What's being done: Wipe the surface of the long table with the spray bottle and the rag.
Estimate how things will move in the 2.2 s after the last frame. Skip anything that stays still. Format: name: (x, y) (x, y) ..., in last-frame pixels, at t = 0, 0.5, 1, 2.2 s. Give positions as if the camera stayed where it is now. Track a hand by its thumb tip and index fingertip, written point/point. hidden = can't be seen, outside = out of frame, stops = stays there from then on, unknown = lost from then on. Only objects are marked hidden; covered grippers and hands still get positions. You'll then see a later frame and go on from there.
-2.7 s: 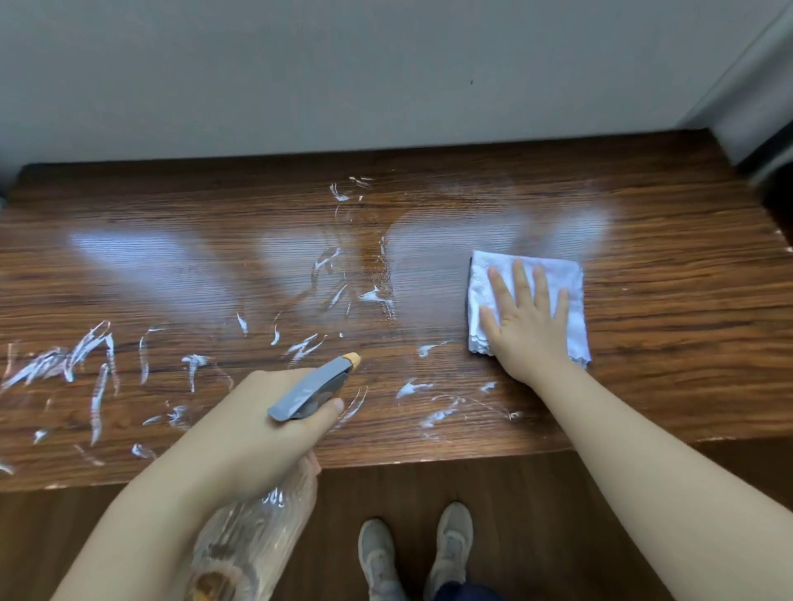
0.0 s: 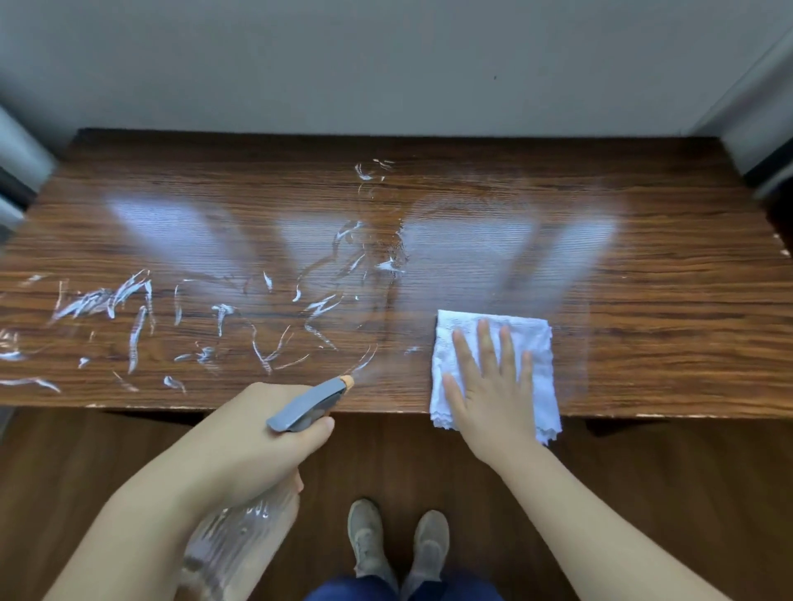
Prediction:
clear spray bottle with gray trigger head: hidden hidden (122, 437) (82, 436)
folded white rag: (493, 377) (410, 313) (432, 316) (375, 367)
right hand: (450, 372)/(461, 333) (366, 317)/(374, 284) (391, 311)/(407, 279) (332, 365)/(352, 329)

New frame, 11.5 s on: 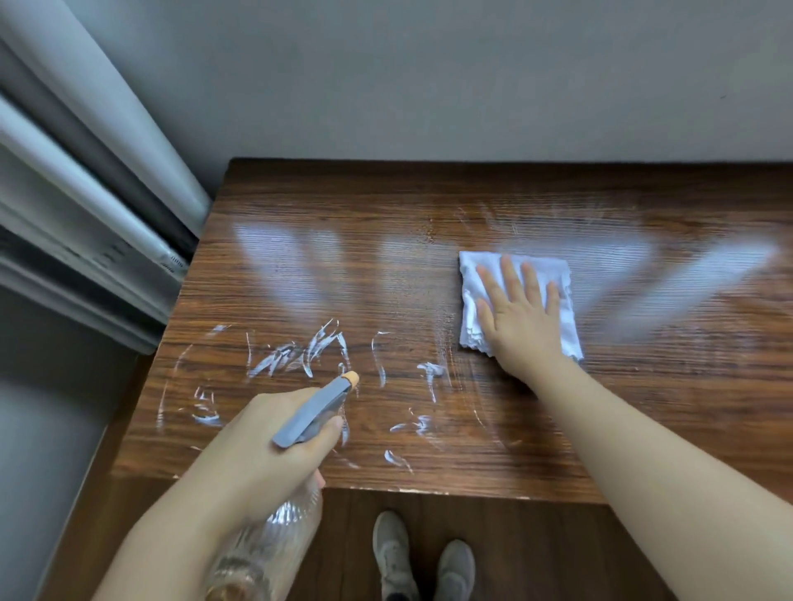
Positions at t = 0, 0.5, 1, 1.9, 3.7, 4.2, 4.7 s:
clear spray bottle with gray trigger head: hidden (270, 551) (238, 523) (198, 561) hidden hidden (202, 311)
folded white rag: (518, 306) (487, 430) (487, 303) (443, 424) (435, 273) (422, 309) (431, 211)
right hand: (482, 299)/(483, 268) (443, 426)/(440, 389) (449, 294)/(455, 261) (399, 420)/(404, 381) (397, 268)/(404, 237) (381, 312)/(385, 287) (401, 204)/(407, 179)

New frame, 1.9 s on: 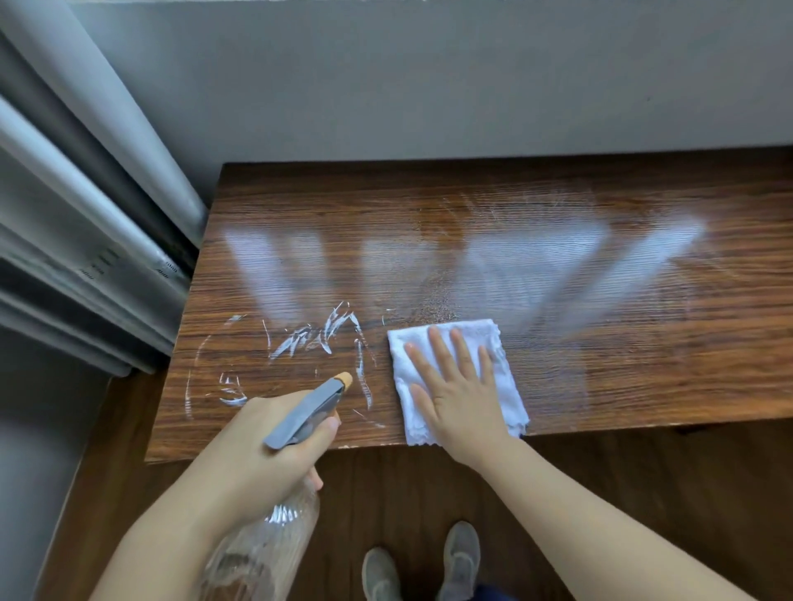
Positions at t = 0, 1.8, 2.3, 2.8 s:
clear spray bottle with gray trigger head: (273, 498) hidden hidden (239, 289)
folded white rag: (455, 382) (431, 255) (423, 287) (420, 202)
right hand: (416, 382)/(414, 350) (397, 252)/(400, 225) (387, 292)/(386, 271) (393, 197)/(395, 175)

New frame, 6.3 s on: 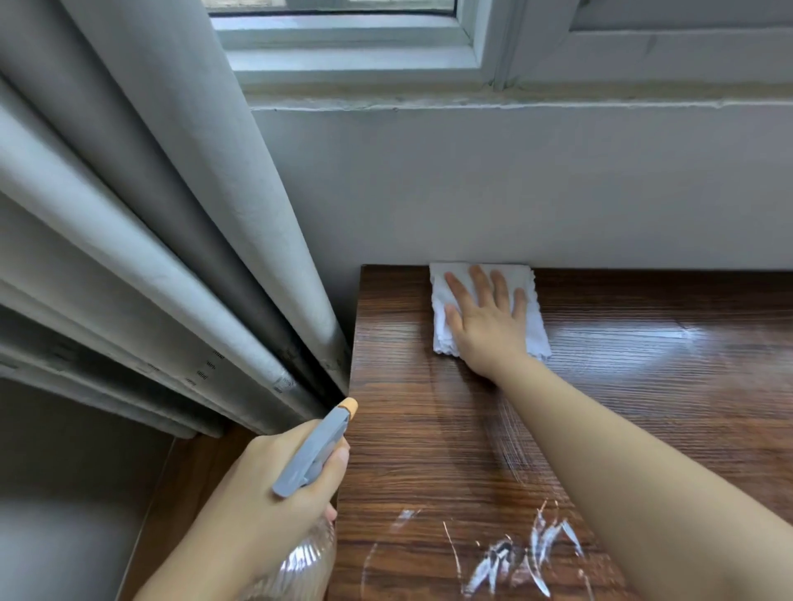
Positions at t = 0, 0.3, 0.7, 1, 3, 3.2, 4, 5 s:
clear spray bottle with gray trigger head: hidden (285, 547) (286, 588) outside outside outside outside hidden
folded white rag: (487, 311) (512, 326) (560, 458) (530, 478) outside outside (612, 563) (541, 534)
right hand: (452, 305)/(452, 273) (476, 319)/(480, 285) (513, 446)/(515, 401) (485, 467)/(478, 429) outside outside (569, 551)/(565, 480) (498, 524)/(498, 466)

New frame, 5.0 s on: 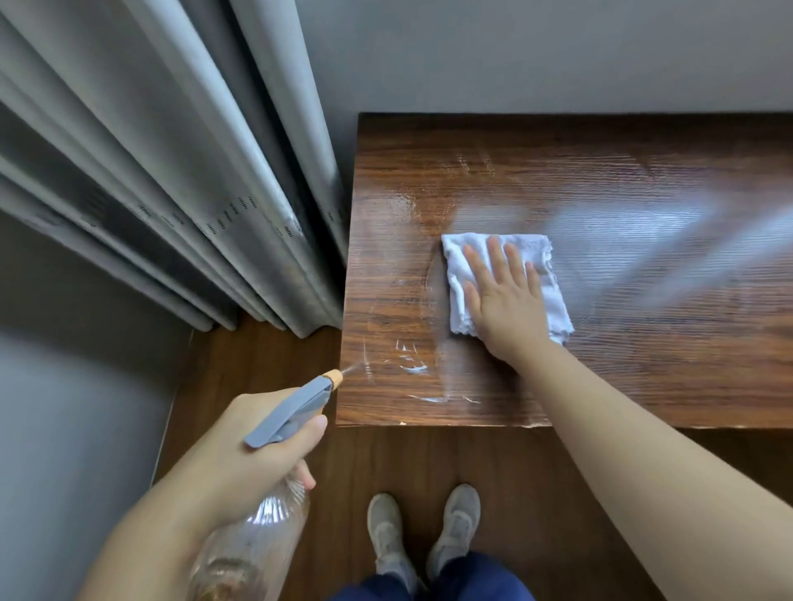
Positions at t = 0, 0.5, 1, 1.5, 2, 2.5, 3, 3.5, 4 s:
clear spray bottle with gray trigger head: hidden hidden (206, 484) (206, 496) (187, 453) (168, 408) (201, 391) (221, 343) (241, 296)
folded white rag: (503, 288) (499, 381) (406, 322) (460, 350) (397, 337) (448, 267) (435, 350) (401, 227) (442, 222)
right hand: (470, 280)/(473, 247) (459, 376)/(464, 334) (364, 328)/(370, 295) (420, 344)/(426, 305) (355, 343)/(357, 303) (406, 259)/(419, 230) (394, 347)/(399, 309) (364, 229)/(366, 200) (407, 221)/(411, 200)

